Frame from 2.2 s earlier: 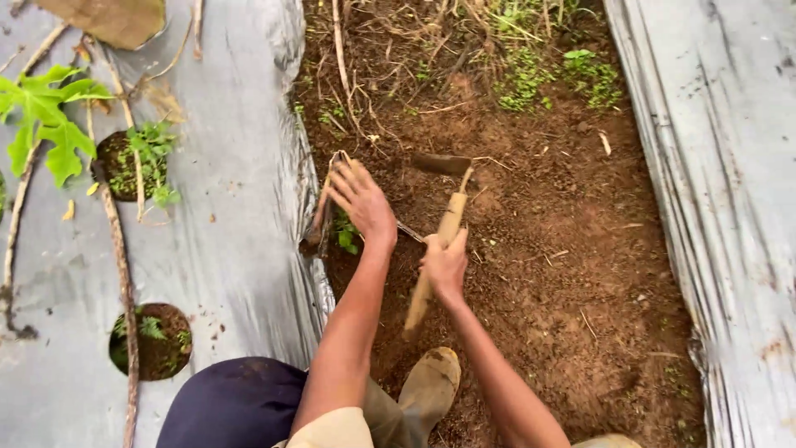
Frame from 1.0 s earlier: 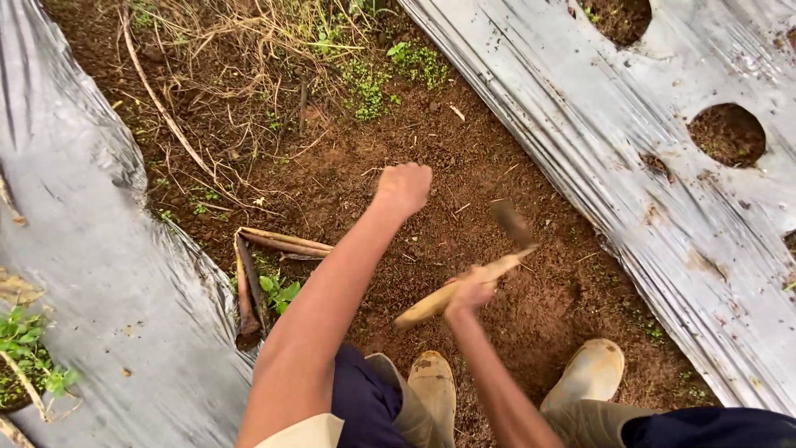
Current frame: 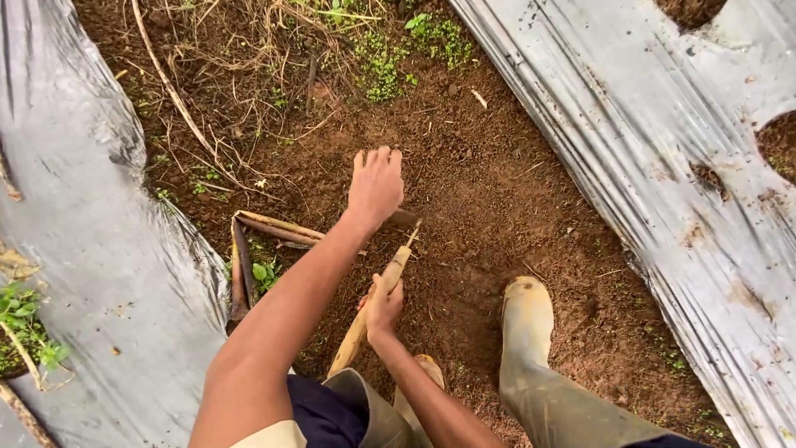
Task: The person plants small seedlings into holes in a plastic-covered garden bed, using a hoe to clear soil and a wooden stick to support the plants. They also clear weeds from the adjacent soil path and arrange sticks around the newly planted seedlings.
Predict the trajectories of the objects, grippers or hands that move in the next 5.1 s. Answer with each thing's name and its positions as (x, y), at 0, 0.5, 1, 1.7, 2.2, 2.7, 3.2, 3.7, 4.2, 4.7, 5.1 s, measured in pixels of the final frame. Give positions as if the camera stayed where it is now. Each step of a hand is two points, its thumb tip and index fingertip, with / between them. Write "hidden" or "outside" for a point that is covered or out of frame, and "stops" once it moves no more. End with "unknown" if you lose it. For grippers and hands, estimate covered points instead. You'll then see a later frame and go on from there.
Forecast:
small hoe with wooden handle: (387, 281) (389, 297) (436, 221) (475, 177) (475, 166) (455, 151) (437, 120) (442, 115) (452, 119) (452, 103) (441, 89)
small green weed clump: (422, 25) (422, 25) (422, 25) (422, 25) (422, 25) (422, 25) (422, 25) (422, 25) (422, 25) (422, 25) (417, 47)
left hand: (389, 174)/(396, 157) (384, 205)/(387, 174) (338, 217)/(330, 186) (442, 138)/(431, 133) (447, 121)/(443, 123) (455, 41)/(452, 33) (416, 63)/(422, 48) (403, 96)/(407, 82) (434, 83)/(434, 63) (425, 36)/(428, 14) (424, 44)/(423, 41)
right hand: (375, 275)/(376, 285) (377, 293)/(377, 294) (427, 204)/(449, 214) (464, 166)/(485, 174) (467, 157)/(468, 162) (448, 136)/(448, 145) (427, 111)/(426, 121) (429, 107)/(433, 113) (440, 110)/(447, 117) (441, 96)/(444, 104) (429, 78)/(433, 87)

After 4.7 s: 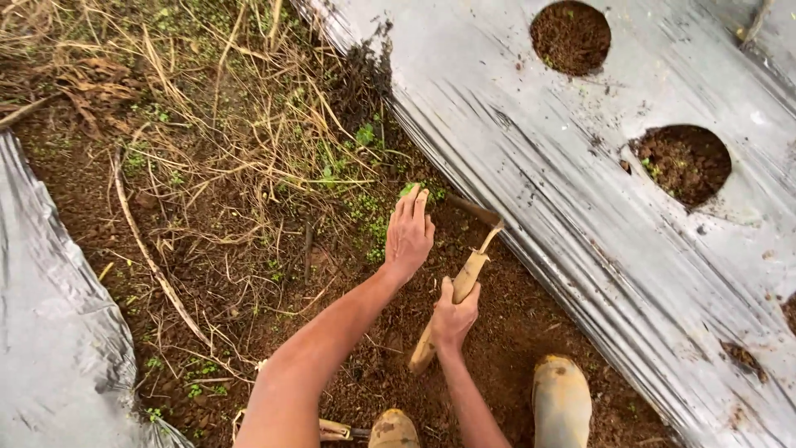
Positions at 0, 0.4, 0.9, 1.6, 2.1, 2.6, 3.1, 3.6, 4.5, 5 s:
small hoe with wooden handle: (460, 285) (447, 271) (442, 267) (442, 298) (451, 286) (466, 285) (467, 308) (449, 309) (431, 275) (425, 279)
small green weed clump: (412, 190) (415, 211) (409, 216) (403, 226) (410, 236) (417, 237) (420, 239) (422, 246) hidden hidden
left hand: (424, 218)/(425, 196) (422, 212)/(420, 206) (409, 221)/(409, 219) (409, 224)/(407, 223) (414, 243)/(407, 233) (426, 246)/(419, 241) (427, 248)/(419, 246) (425, 252)/(416, 251) (404, 248)/(397, 236) (402, 262)/(399, 250)
right hand: (448, 280)/(452, 283) (434, 263)/(438, 265) (429, 260)/(435, 267) (431, 284)/(432, 291) (438, 278)/(443, 281) (458, 277)/(458, 281) (456, 293)/(456, 300) (440, 297)/(442, 303) (419, 267)/(421, 272) (414, 268)/(415, 275)

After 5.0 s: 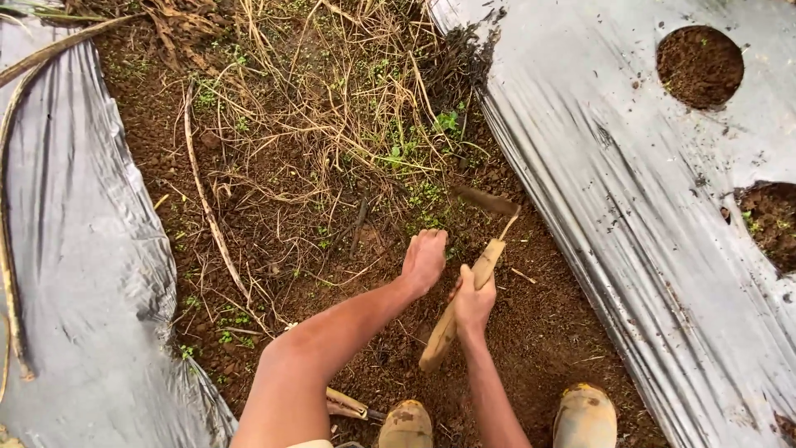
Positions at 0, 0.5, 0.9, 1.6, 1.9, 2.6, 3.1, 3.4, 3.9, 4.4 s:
small hoe with wooden handle: (474, 281) (477, 290) (484, 321) (494, 330) (453, 336) (458, 296) (457, 292) (451, 314) (432, 344) (431, 349)
left hand: (444, 258)/(443, 245) (441, 258)/(441, 250) (462, 259)/(480, 234) (449, 273)/(456, 247) (435, 280)/(443, 262) (411, 290)/(418, 255) (416, 291)/(416, 263) (420, 297)/(415, 274) (423, 252)/(416, 225) (431, 281)/(423, 263)
right hand: (465, 269)/(464, 275) (470, 275)/(469, 280) (478, 306)/(474, 308) (494, 309)/(489, 316) (449, 316)/(449, 325) (451, 275)/(448, 283) (450, 272)/(447, 280) (441, 292)/(440, 299) (422, 327)/(419, 333) (429, 331)/(419, 335)

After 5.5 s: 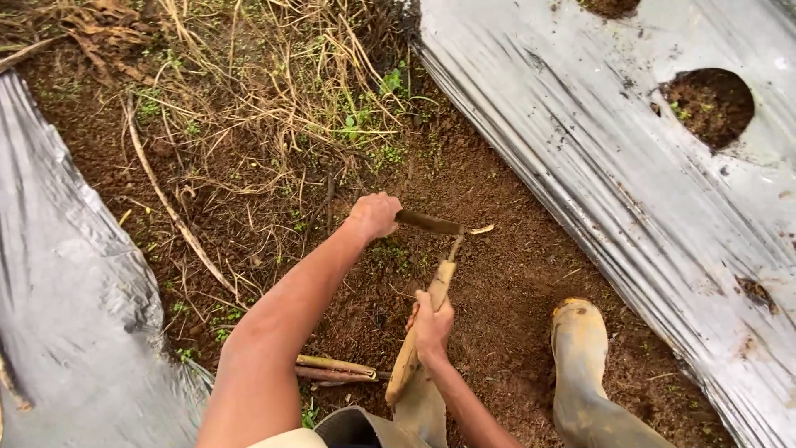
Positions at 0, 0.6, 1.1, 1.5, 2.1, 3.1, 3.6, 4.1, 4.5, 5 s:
small hoe with wooden handle: (429, 306) (398, 326) (412, 302) (419, 269) (384, 311) (411, 284) (407, 306) (406, 333) stops
bunch of folded brown stalks with a leafy sprig: (320, 370) (320, 370) (320, 370) (320, 370) (320, 370) (340, 337) (312, 304) (326, 295) stops
left hand: (396, 231)/(390, 222) (390, 257)/(392, 224) (364, 280)/(362, 263) (371, 277)/(389, 248) (345, 340)/(338, 326) (374, 309)/(323, 328) (338, 288)/(277, 308) (314, 421)/(261, 405) outside outside
right hand: (419, 292)/(418, 298) (391, 308)/(390, 312) (408, 285)/(406, 290) (410, 256)/(409, 256) (368, 300)/(373, 302) (396, 267)/(402, 273) (392, 290)/(398, 294) (396, 312)/(409, 297) (315, 379)/(308, 370) outside

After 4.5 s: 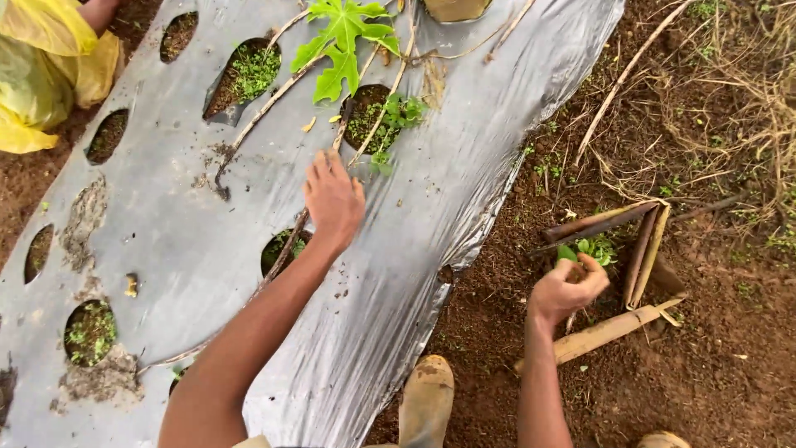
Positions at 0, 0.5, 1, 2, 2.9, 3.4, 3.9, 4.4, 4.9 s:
long mottled dry stalk: (292, 236) (449, 247) (537, 267) (575, 284) (575, 285) (592, 275) (579, 273) (566, 257) (564, 255)
left hand: (354, 183)/(333, 154) (492, 189)/(490, 170) (573, 195)/(564, 167) (571, 274)/(559, 272) (547, 279)/(563, 278) (582, 266)/(595, 262) (589, 273)/(572, 236) (587, 221)/(572, 213) (587, 232)/(587, 240)
right hand: (567, 262)/(580, 253) (489, 253)/(474, 241) (535, 272)/(529, 255) (550, 287)/(582, 280) (574, 299)/(583, 285) (592, 286)/(591, 280) (573, 290)/(571, 277) (553, 293)/(549, 284) (554, 294)/(554, 286)

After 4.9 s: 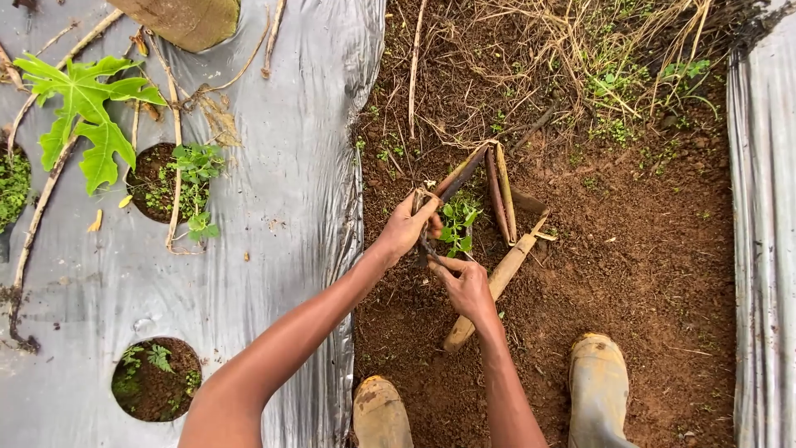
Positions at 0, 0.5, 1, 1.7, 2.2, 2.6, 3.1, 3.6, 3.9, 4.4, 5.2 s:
small hoe with wooden handle: (505, 270) (505, 270) (505, 270) (505, 270) (501, 277) (492, 276) (476, 290) (518, 303) (450, 302) (507, 298) (476, 309)
bunch of folded brown stalks with a leafy sprig: (476, 189) (476, 189) (476, 189) (476, 189) (476, 189) (477, 191) (469, 193) (430, 166) (436, 171) (432, 179) (432, 179)
long mottled dry stalk: (425, 231) (423, 253) (440, 252) (436, 230) (439, 188) (443, 205) (431, 216) (392, 179) (409, 192) stops
left hand: (436, 201)/(441, 206) (437, 235)/(431, 244) (444, 266)/(442, 266) (457, 230)/(435, 223) (470, 189)/(426, 177) (517, 203)/(443, 170) (492, 211)/(460, 171) (446, 189)/(436, 137) (474, 210)/(482, 179) (448, 260)/(446, 241) (247, 217)/(239, 194)
right hand: (434, 272)/(434, 263) (441, 290)/(436, 270) (457, 255)/(463, 251) (451, 254)/(457, 241) (499, 270)/(528, 267) (478, 275)/(506, 268) (468, 287)/(483, 283) (514, 290)/(530, 288) (438, 293)/(457, 278) (500, 287)/(522, 286) (387, 251)/(393, 223)

